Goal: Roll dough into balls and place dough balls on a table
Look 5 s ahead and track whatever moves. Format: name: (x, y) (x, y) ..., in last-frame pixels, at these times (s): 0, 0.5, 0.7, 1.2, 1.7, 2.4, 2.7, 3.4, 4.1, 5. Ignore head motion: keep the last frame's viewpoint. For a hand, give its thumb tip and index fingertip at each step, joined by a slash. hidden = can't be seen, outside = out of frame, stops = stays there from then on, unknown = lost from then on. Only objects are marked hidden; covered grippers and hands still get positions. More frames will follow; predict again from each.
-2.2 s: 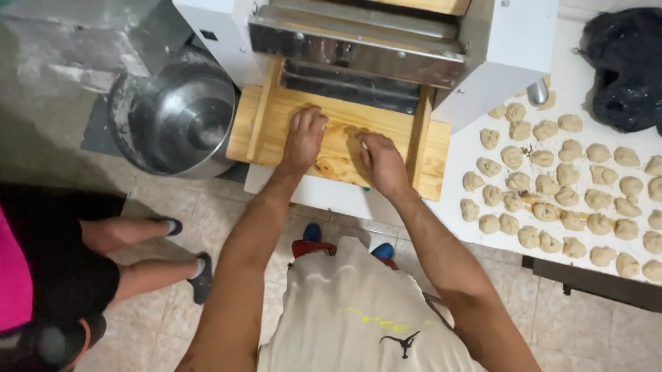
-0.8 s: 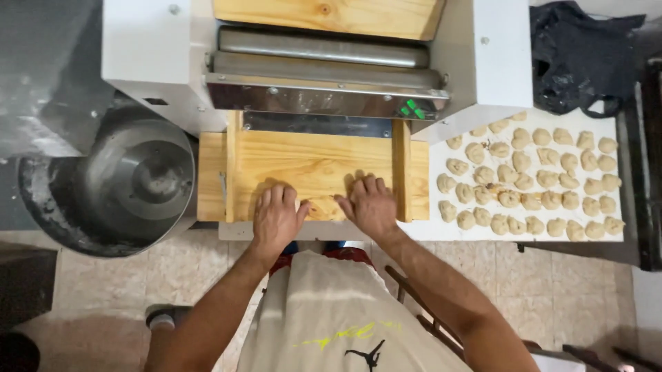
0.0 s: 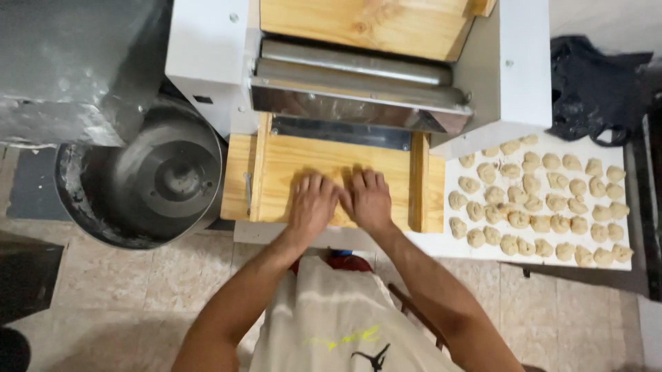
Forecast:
small dough ball: (314, 194) (307, 206) (308, 171) (316, 167) (322, 183) (307, 161) (296, 192) (320, 189) (311, 163) (319, 170)
small dough ball: (367, 189) (377, 205) (379, 172) (371, 165) (361, 180) (377, 168) (383, 193) (366, 188) (367, 167) (368, 170)
left hand: (339, 194)/(328, 188) (328, 210)/(324, 198) (330, 167)/(319, 160) (336, 165)/(326, 157) (338, 182)/(335, 178) (327, 158)/(319, 149) (321, 195)/(311, 181) (339, 198)/(334, 185) (334, 161)/(320, 158) (341, 169)/(331, 164)
right hand: (336, 190)/(355, 176) (348, 207)/(361, 202) (348, 163)/(370, 157) (341, 160)/(357, 155) (339, 173)/(348, 173) (343, 163)/(365, 153) (348, 196)/(365, 177) (337, 190)/(350, 180) (336, 160)/(356, 155) (341, 161)/(358, 159)

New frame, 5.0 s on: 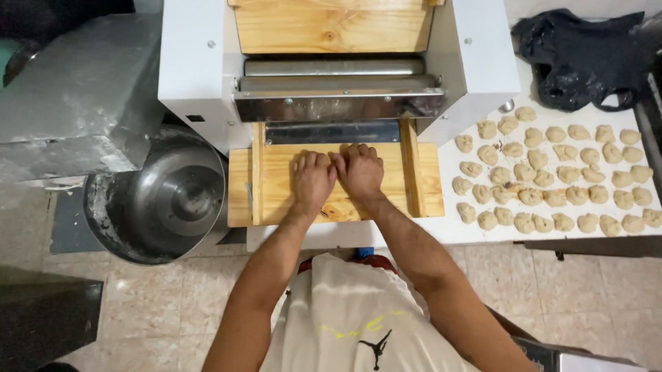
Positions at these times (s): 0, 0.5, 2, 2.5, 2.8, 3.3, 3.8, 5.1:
small dough ball: (314, 170) (300, 200) stops
small dough ball: (361, 164) (353, 191) stops
digital scale with steel plate: (584, 361) (584, 361) outside outside outside outside outside outside
left hand: (335, 167)/(324, 163) (339, 237)/(332, 220) outside/(588, 357) outside outside outside outside outside
right hand: (334, 159)/(350, 156) (394, 257)/(400, 244) outside outside outside outside outside outside

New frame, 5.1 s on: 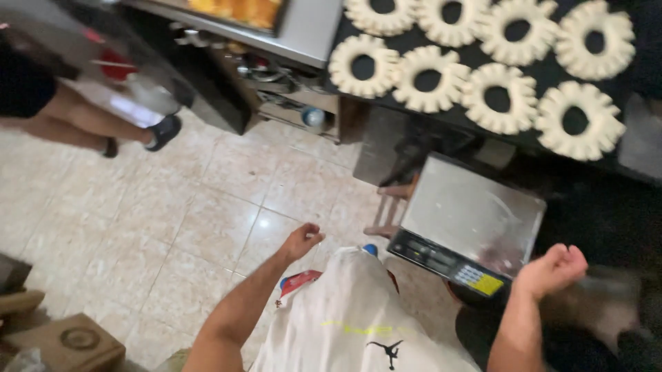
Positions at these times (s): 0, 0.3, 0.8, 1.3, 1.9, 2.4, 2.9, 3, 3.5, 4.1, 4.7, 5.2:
left hand: (323, 234)/(319, 231) (218, 294)/(218, 298) outside outside outside outside outside outside outside outside outside outside
right hand: (562, 249)/(572, 248) (337, 211)/(343, 198) (249, 247)/(254, 235) outside outside outside outside outside outside outside outside outside

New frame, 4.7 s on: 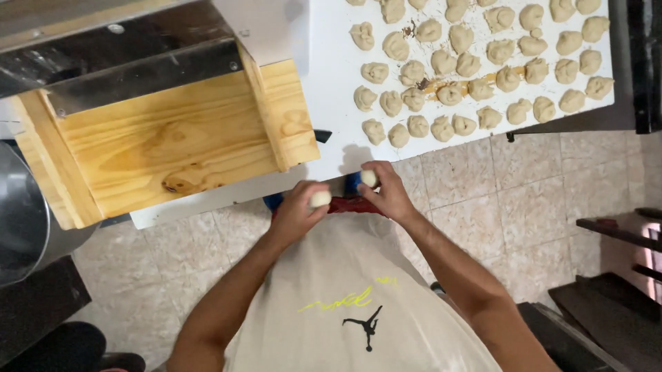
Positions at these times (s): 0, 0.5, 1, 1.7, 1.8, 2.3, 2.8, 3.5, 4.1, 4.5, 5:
small dough ball: (320, 198) (340, 162) (339, 156) stops
small dough ball: (369, 178) (363, 152) stops
small dough piece: (373, 131) (373, 131) (377, 129) (134, 168) (120, 156) (122, 129) (131, 126) (116, 164) (108, 126) (107, 129) (123, 124)
small dough piece: (398, 134) (397, 132) (413, 149) (206, 135) (207, 121) (205, 99) (208, 96) (231, 119) (203, 91) (203, 100) (191, 102)
left hand: (330, 207)/(327, 186) (361, 164)/(361, 143) (382, 133)/(378, 125) (150, 160)/(135, 158) (142, 146)/(124, 146) (140, 115)/(125, 116) (148, 111)/(132, 109) (143, 154)/(121, 147) (134, 114)/(113, 114) (129, 115)/(110, 115) (143, 113)/(126, 108)
right hand: (361, 187)/(363, 165) (396, 153)/(396, 139) (426, 152)/(423, 138) (165, 158)/(162, 151) (165, 144)/(160, 138) (140, 113)/(165, 106) (144, 108)/(171, 98) (162, 146)/(189, 118) (133, 97)/(163, 87) (128, 121)/(164, 100) (117, 109)/(150, 103)

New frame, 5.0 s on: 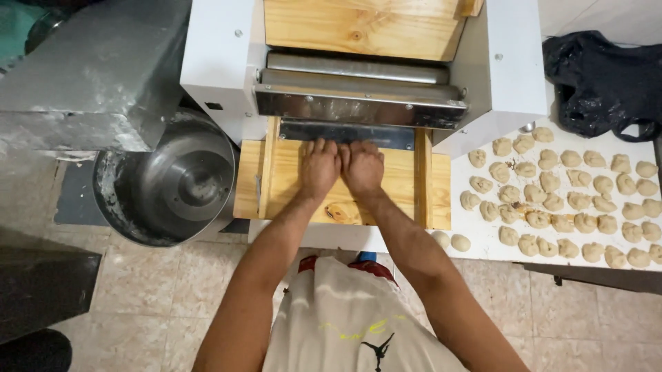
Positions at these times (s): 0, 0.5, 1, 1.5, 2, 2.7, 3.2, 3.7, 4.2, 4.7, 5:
small dough piece: (322, 159) (322, 169) (321, 193) (312, 196) (305, 195) (325, 178) (313, 201) (306, 188) (312, 163) (319, 166) (303, 184)
small dough piece: (363, 161) (369, 174) (375, 192) (379, 198) (385, 187) (371, 180) (378, 198) (387, 185) (384, 165) (370, 166) (384, 178)
left hand: (340, 157)/(333, 150) (342, 167)/(331, 164) (346, 200)/(334, 188) (332, 200)/(327, 191) (328, 199)/(319, 187) (344, 179)/(335, 171) (337, 208)/(328, 195) (335, 193)/(322, 178) (336, 163)/(324, 153) (340, 164)/(330, 158) (326, 184)/(316, 174)
right hand: (338, 149)/(351, 153) (340, 169)/(355, 166) (341, 197)/(361, 184) (345, 205)/(365, 192) (355, 190)/(373, 174) (347, 181)/(358, 175) (349, 201)/(364, 191) (350, 191)/(372, 172) (347, 163)/(374, 153) (339, 160)/(358, 157) (350, 179)/(369, 165)

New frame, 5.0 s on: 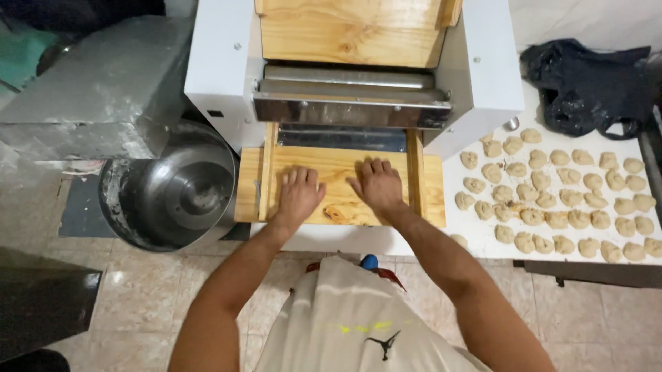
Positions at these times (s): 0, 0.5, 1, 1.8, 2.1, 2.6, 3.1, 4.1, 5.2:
small dough piece: (301, 187) (316, 169) (324, 177) (325, 173) (310, 178) (322, 171) (322, 185) (316, 193) (473, 239)
small dough piece: (379, 179) (366, 170) (362, 178) (366, 170) (377, 175) (370, 168) (367, 184) (368, 189) (504, 245)
left hand: (323, 187)/(314, 177) (339, 165)/(326, 160) (341, 173)/(335, 170) (342, 169)/(333, 163) (335, 177)/(321, 165) (340, 166)/(333, 160) (341, 186)/(335, 178) (307, 208)/(316, 178) (479, 248)/(484, 239)
right hand: (346, 180)/(364, 167) (340, 165)/(356, 159) (340, 172)/(350, 169) (345, 166)/(356, 163) (351, 171)/(366, 164) (343, 164)/(359, 159) (345, 184)/(352, 180) (362, 208)/(366, 170) (499, 254)/(505, 239)

